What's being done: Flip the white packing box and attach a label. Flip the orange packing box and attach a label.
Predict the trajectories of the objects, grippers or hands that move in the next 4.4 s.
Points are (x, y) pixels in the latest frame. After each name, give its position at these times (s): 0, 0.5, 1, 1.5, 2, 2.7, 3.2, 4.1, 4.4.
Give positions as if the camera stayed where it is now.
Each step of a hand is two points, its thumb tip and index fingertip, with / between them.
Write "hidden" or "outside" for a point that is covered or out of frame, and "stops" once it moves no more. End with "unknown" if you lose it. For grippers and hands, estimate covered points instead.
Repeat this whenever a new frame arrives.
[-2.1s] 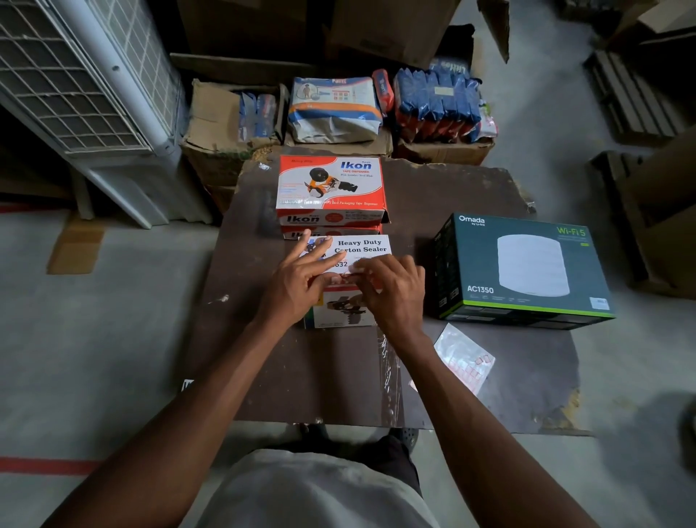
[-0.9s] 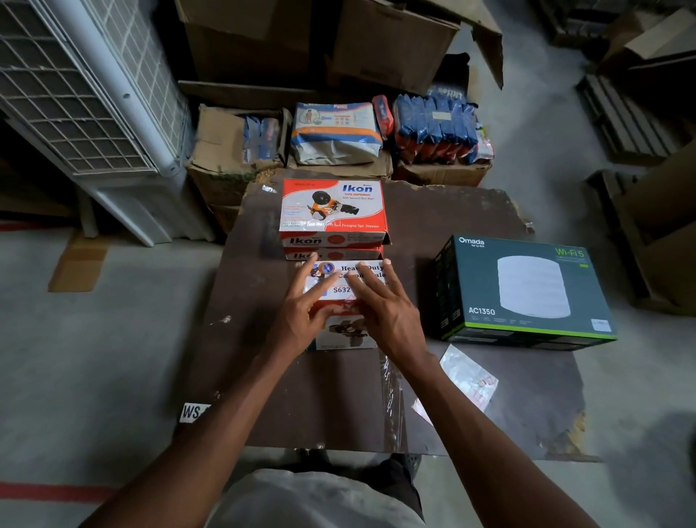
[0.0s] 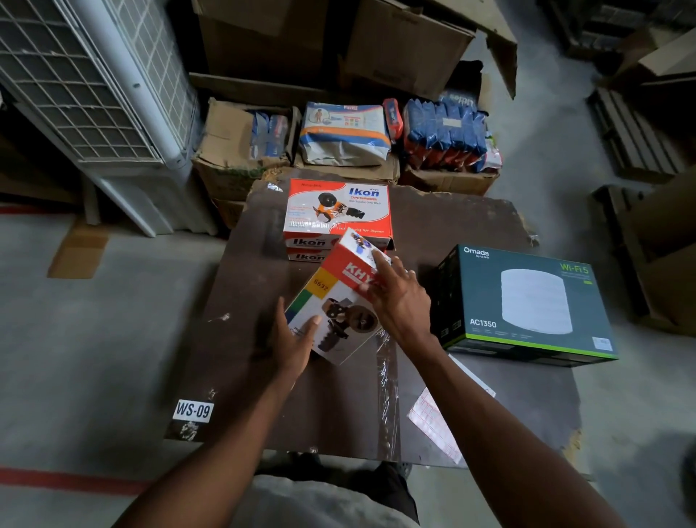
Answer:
white Khyati carton sealer box: (340, 298) (348, 291) (418, 281) (535, 287) (538, 292) (552, 293) stops
left hand: (319, 317)/(281, 298) (323, 299)/(281, 260) (398, 286)/(379, 245) (536, 289)/(517, 254) (541, 291)/(528, 262) (529, 292)/(514, 256) (385, 323)/(379, 291) (330, 239)/(304, 219) (322, 241)/(297, 219)
right hand: (356, 286)/(376, 251) (397, 281)/(419, 261) (473, 285)/(485, 255) (592, 287)/(600, 261) (593, 293)/(596, 269) (608, 293)/(626, 275) (449, 317)/(453, 295) (358, 201)/(367, 176) (357, 211)/(367, 194)

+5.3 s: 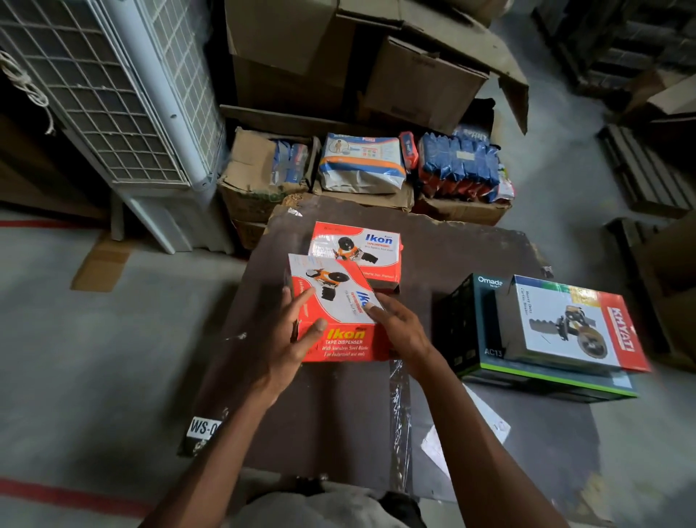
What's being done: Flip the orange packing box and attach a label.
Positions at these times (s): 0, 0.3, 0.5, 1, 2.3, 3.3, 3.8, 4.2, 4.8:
orange Ikon tape dispenser box: (338, 308) (360, 343) (363, 340) (364, 336) (361, 332) (367, 328) stops
left hand: (327, 323)/(317, 289) (346, 389)/(325, 301) (342, 363)/(329, 299) (351, 339)/(330, 285) (357, 334)/(361, 297) (354, 326)/(364, 298) (354, 327)/(362, 298) (355, 324)/(362, 294) (357, 324)/(363, 292)
right hand: (368, 307)/(368, 301) (390, 315)/(384, 338) (410, 312)/(394, 333) (381, 346)/(387, 312) (382, 347)/(384, 312) (499, 442)/(499, 432) (502, 431)/(493, 427) (498, 428)/(492, 426) (504, 430)/(487, 423)

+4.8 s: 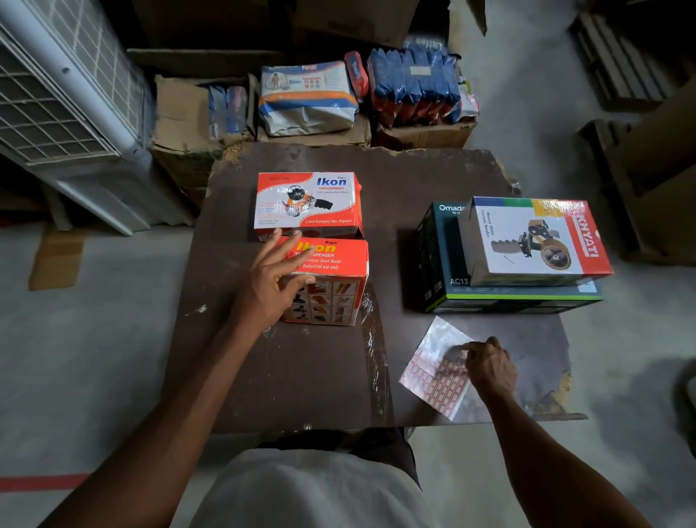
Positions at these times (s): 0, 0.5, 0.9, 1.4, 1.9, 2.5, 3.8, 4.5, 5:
orange Ikon tape dispenser box: (324, 279) (321, 282) (321, 284) (318, 285) (313, 287) stops
small label sticker: hidden (471, 342) (416, 318) (334, 284) hidden hidden hidden hidden hidden
left hand: (308, 277)/(308, 243) (309, 283)/(307, 244) (318, 290)/(311, 241) (318, 293)/(309, 244) (310, 295)/(310, 248) (310, 295)/(307, 247) (312, 296)/(309, 249) stops
right hand: (477, 353)/(461, 348) (471, 343)/(477, 337) (418, 319)/(416, 321) (337, 287)/(339, 286) (320, 292)/(323, 291) (319, 296)/(321, 286) (317, 295)/(319, 275) (320, 299)/(321, 273) (318, 292)/(319, 284)

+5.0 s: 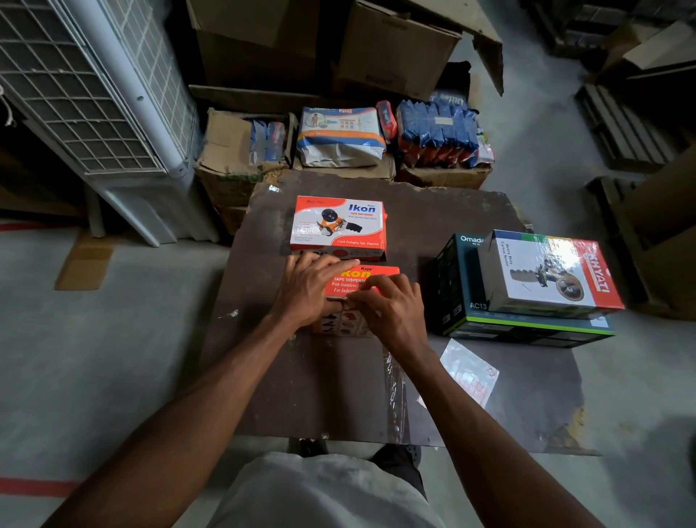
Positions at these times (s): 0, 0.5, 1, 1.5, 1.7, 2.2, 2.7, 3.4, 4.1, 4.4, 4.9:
orange Ikon tape dispenser box: (348, 296) (348, 295) (348, 294) (360, 286) (360, 288) (323, 287) (332, 306) (343, 315) (345, 303) (393, 262) (554, 249)
left hand: (350, 303)/(350, 255) (350, 301)/(350, 255) (348, 301)/(352, 253) (341, 310)/(306, 256) (352, 315)/(334, 289) (337, 306)/(336, 257) (351, 300)/(343, 266) (312, 307)/(305, 300) (308, 317)/(298, 287) (362, 282)/(345, 245) (527, 250)/(519, 215)
right hand: (355, 299)/(355, 292) (350, 297)/(352, 291) (352, 299)/(350, 284) (364, 288)/(360, 274) (363, 289)/(359, 276) (374, 292)/(379, 280) (365, 299)/(373, 292) (367, 309)/(374, 305) (380, 309)/(384, 288) (445, 266)/(447, 243) (622, 253)/(625, 230)

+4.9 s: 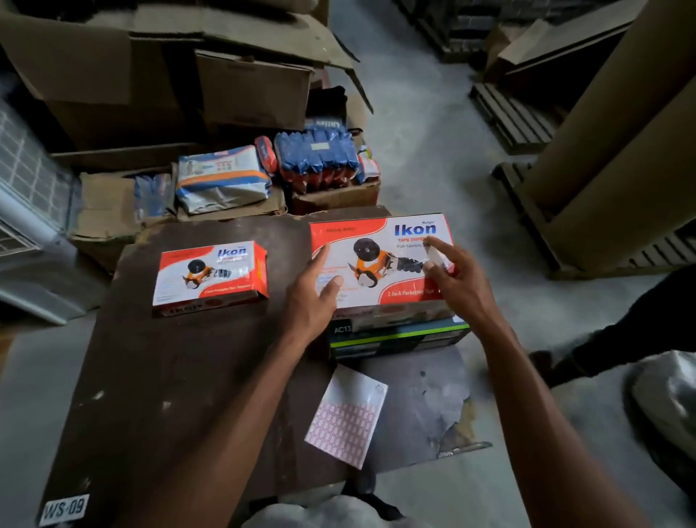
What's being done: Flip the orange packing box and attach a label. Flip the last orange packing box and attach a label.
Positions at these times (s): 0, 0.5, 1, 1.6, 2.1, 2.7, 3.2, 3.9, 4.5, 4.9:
orange Ikon tape dispenser box: (384, 263) (406, 269) (405, 266) (411, 267) stops
orange Ikon tape dispenser box: (209, 278) (209, 278) (209, 278) (209, 278) (209, 278) (209, 278) (209, 274) (194, 318) (192, 345) (185, 349)
left hand: (336, 276)/(325, 244) (366, 273)/(363, 248) (364, 275)/(360, 249) (360, 276)/(340, 245) (272, 373)/(257, 347) (169, 346)/(158, 328) (202, 299)/(189, 286) (175, 342)/(159, 318) (165, 399)/(134, 328) (138, 374)/(116, 336)
right hand: (427, 260)/(424, 238) (457, 260)/(448, 240) (450, 257)/(444, 239) (454, 261)/(459, 242) (332, 345)/(322, 328) (224, 323)/(218, 311) (220, 257)/(228, 235) (209, 311)/(227, 310) (219, 326)/(221, 340) (213, 316)/(211, 346)

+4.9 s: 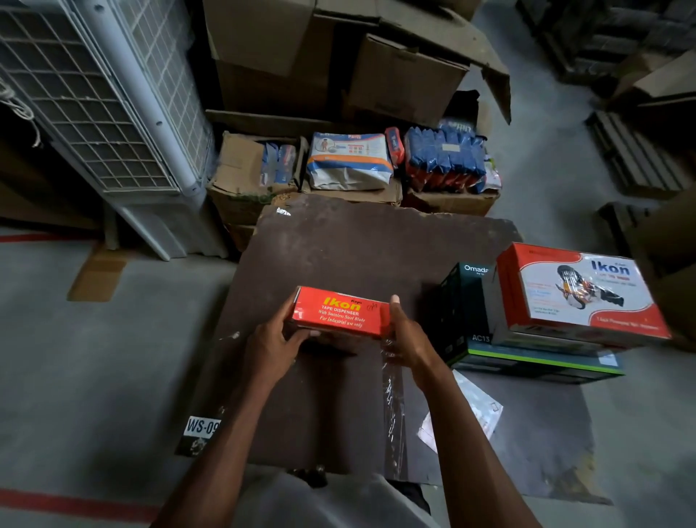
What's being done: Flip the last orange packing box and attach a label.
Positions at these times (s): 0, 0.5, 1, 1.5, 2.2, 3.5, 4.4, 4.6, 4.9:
orange Ikon tape dispenser box: (343, 317) (344, 329) stops
sheet of red and white labels: (468, 412) (468, 412) (468, 412) (468, 412) (468, 412) (440, 432) (437, 442) (442, 442) (447, 442)
left hand: (315, 329)/(294, 289) (336, 321)/(309, 270) (333, 324)/(337, 295) (335, 330)/(349, 307) (323, 332)/(346, 310) stops
right hand: (393, 294)/(371, 321) (364, 324)/(368, 298) (363, 337)/(368, 307) (364, 342)/(357, 312) (465, 393)/(462, 388) (465, 401)/(461, 404) (454, 400)/(454, 402) (462, 395)/(458, 403) (460, 392)/(459, 395)

